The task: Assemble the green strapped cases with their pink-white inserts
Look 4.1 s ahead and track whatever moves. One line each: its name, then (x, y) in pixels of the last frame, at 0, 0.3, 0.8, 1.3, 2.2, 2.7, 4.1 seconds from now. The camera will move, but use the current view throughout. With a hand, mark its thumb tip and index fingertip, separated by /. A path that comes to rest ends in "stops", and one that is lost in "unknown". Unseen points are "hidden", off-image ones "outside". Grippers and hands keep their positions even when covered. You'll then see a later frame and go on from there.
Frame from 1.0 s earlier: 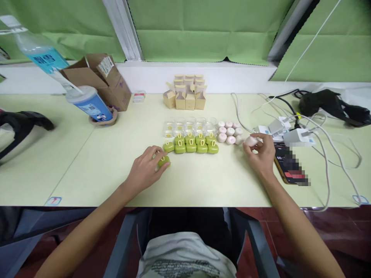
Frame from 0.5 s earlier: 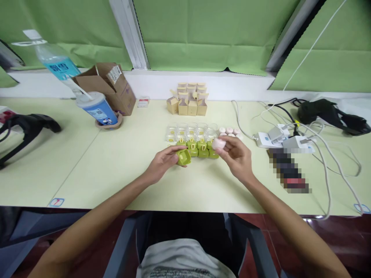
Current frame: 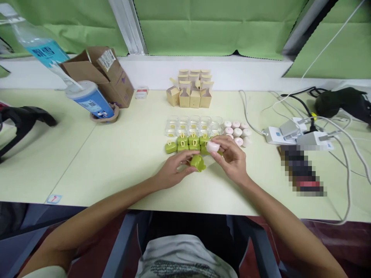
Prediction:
pink-white insert: (213, 146) (204, 154) (200, 159) (199, 159) (201, 158) (202, 158) (197, 160)
left hand: (198, 169)/(202, 154) (196, 163)/(201, 149) (196, 163)/(198, 153) (196, 163)/(198, 153) (196, 162)/(198, 151) (196, 162)/(197, 152) (202, 167)/(203, 156)
right hand: (213, 153)/(213, 142) (205, 161)/(206, 150) (202, 165)/(195, 154) (201, 165)/(196, 154) (203, 164)/(196, 152) (202, 164)/(196, 153) (205, 164)/(204, 163)

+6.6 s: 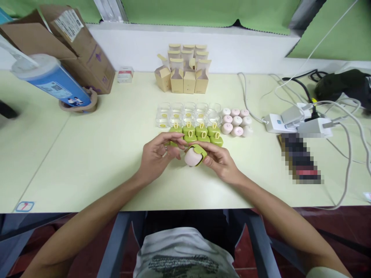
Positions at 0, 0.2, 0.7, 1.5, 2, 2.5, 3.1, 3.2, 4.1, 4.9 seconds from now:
green strapped case: (200, 153) (202, 151) (211, 144) (163, 126) (162, 132) (163, 129) (162, 131) (163, 129) stops
pink-white insert: (192, 158) (193, 155) (202, 150) hidden hidden hidden hidden hidden hidden hidden
green strapped case: (162, 139) (162, 139) (162, 139) (162, 155) stops
left hand: (187, 157)/(186, 137) (186, 156)/(182, 135) (168, 142)/(171, 134) (149, 121)/(148, 117) (154, 126)/(154, 121) (156, 126)/(155, 123) (163, 138)/(162, 126) (163, 137)/(163, 127) (165, 134)/(161, 128) (163, 138)/(163, 132)
right hand: (199, 162)/(188, 145) (203, 160)/(191, 144) (211, 152)/(201, 135) (164, 132)/(156, 123) (164, 134)/(161, 127) (164, 131)/(162, 125) (165, 121)/(166, 117) (172, 108)/(172, 107) (181, 95)/(179, 100) (170, 111)/(163, 114)

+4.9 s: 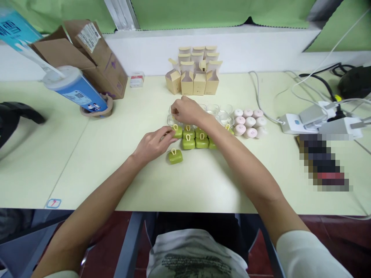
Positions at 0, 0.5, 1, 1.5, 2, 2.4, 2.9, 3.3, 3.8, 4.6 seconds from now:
green strapped case: (175, 157) (175, 157) (175, 157) (175, 157) (176, 159) (171, 164) (167, 164) (168, 160) (167, 158) (198, 162)
pink-white insert: (251, 133) (251, 133) (251, 133) (251, 133) (251, 133) (260, 135) (270, 129) (264, 131) (263, 134) (221, 147)
left hand: (175, 140)/(175, 135) (176, 139)/(173, 130) (173, 134)/(168, 119) (173, 146)/(171, 134) (174, 164)/(177, 156) (167, 165)/(177, 155) (169, 162)/(176, 157) (176, 156)/(176, 153) (175, 155)/(175, 152) (204, 176)/(197, 152)
right hand: (181, 113)/(174, 116) (180, 115)/(175, 118) (180, 105)/(174, 104) (278, 122)/(276, 120) (254, 139)/(256, 126) (261, 141)/(262, 132) (264, 132)/(265, 119) (257, 135)/(259, 126) (255, 137)/(256, 128) (221, 156)/(223, 136)

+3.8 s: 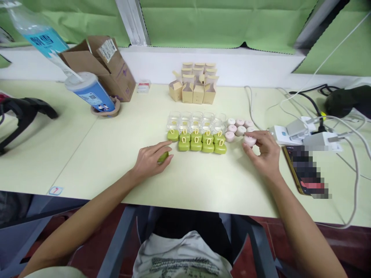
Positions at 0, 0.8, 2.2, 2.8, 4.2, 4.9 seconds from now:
green strapped case: (163, 157) (190, 162) (188, 161) (191, 155) (191, 161) (196, 163)
pink-white insert: (249, 141) (208, 148) (194, 160) (191, 153) (191, 161) (188, 163)
left hand: (171, 154)/(171, 152) (194, 175)/(190, 154) (194, 172)/(188, 158) (193, 165)/(186, 151) (194, 170)/(196, 157) (193, 174)/(192, 155)
right hand: (243, 144)/(244, 135) (209, 157)/(210, 138) (193, 165)/(190, 160) (193, 162)/(192, 151) (199, 165)/(197, 162) (193, 170)/(192, 154)

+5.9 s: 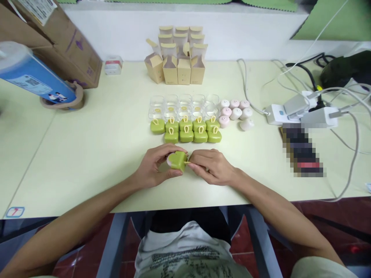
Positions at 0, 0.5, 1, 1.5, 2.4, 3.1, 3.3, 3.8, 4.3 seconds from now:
green strapped case: (178, 161) (182, 156) (188, 154) (164, 145) (156, 140) stops
pink-white insert: (170, 161) (176, 161) (182, 162) hidden hidden hidden hidden hidden hidden
green strapped case: (171, 137) (171, 137) (171, 137) (171, 137) (171, 137) (171, 137) (172, 137) (176, 150) (175, 156)
green strapped case: (172, 126) (172, 126) (172, 126) (172, 126) (172, 126) (172, 126) (171, 125) (175, 138) (175, 141)
left hand: (185, 175)/(187, 153) (184, 173)/(183, 150) (180, 164)/(178, 146) (143, 152)/(142, 147) (156, 146)/(155, 139) (160, 147)/(153, 134) (160, 148)/(150, 133) (143, 136)/(143, 127) (187, 117)/(185, 120)
right hand: (188, 166)/(192, 172) (185, 165)/(184, 151) (187, 170)/(182, 148) (164, 156)/(157, 141) (185, 142)/(178, 144) (179, 139)/(172, 130) (172, 145)/(167, 127) (177, 154)/(168, 141) (220, 110)/(212, 110)

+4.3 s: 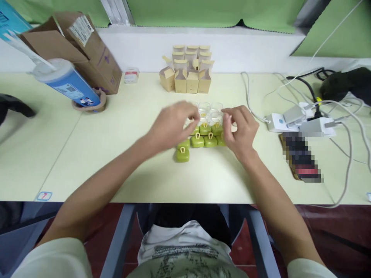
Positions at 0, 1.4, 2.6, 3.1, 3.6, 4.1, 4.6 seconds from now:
left hand: (194, 122)/(193, 124) (198, 145)/(192, 126) (200, 110)/(210, 102) (185, 103)/(189, 98) (178, 135)/(180, 136) (189, 156)/(191, 150) (188, 145)/(190, 139)
right hand: (223, 117)/(216, 117) (228, 140)/(221, 129) (219, 111)/(213, 113) (227, 104)/(218, 108) (239, 124)/(232, 120) (234, 136)/(234, 130) (237, 135)/(234, 128)

